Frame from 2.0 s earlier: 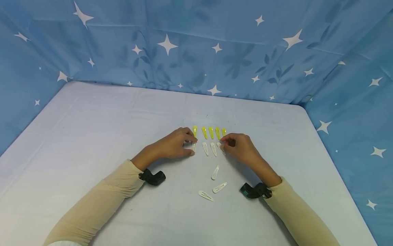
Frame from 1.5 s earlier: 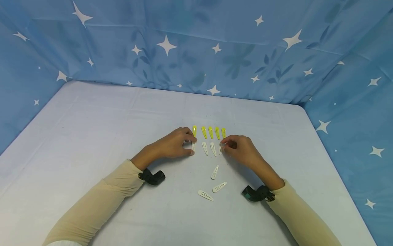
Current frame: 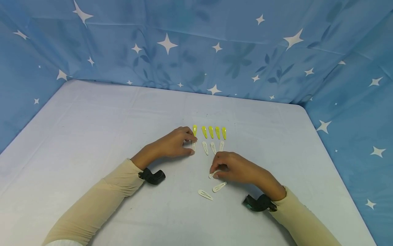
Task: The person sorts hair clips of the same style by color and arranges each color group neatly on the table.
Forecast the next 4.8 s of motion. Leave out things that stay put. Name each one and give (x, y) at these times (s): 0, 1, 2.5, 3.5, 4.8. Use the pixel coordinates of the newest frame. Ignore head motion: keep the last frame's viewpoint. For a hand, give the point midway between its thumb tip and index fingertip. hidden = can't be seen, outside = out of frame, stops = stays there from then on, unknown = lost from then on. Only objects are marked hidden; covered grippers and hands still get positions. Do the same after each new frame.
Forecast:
white snap hair clip: (214, 174) (219, 158) (229, 147) stops
right hand: (216, 177) (221, 157) (233, 145) stops

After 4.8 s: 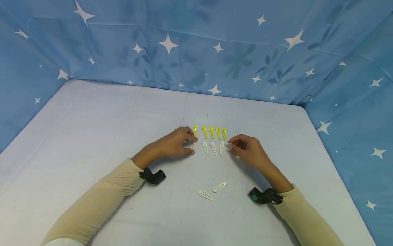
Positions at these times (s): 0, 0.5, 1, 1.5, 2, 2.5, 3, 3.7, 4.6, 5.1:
white snap hair clip: (219, 187) (219, 187) (219, 187) (217, 188) (217, 186) (216, 172) (226, 165) (236, 150) stops
right hand: (233, 146) (224, 163) (220, 184) (218, 189) (219, 187) (219, 175) (227, 164) (239, 147) stops

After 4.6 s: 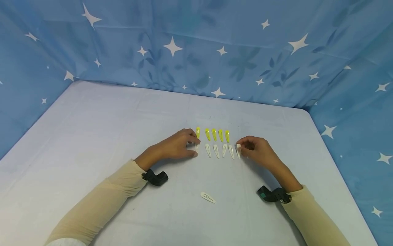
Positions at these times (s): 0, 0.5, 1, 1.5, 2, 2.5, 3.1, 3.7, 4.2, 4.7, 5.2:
white snap hair clip: (208, 197) (208, 197) (208, 197) (208, 197) (208, 197) (208, 197) (208, 197) (206, 194) (204, 193) (206, 182) (207, 179)
right hand: (242, 148) (242, 148) (243, 148) (242, 148) (230, 157) (215, 176) (204, 195) (206, 197) (206, 193) (205, 182) (206, 180)

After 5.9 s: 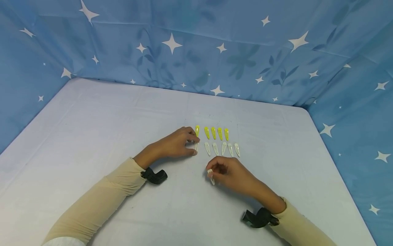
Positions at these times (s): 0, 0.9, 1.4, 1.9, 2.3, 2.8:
white snap hair clip: (211, 177) (227, 162) (240, 152) (245, 148) (244, 150) hidden
right hand: (211, 174) (229, 158) (244, 147) (248, 144) (247, 146) unknown

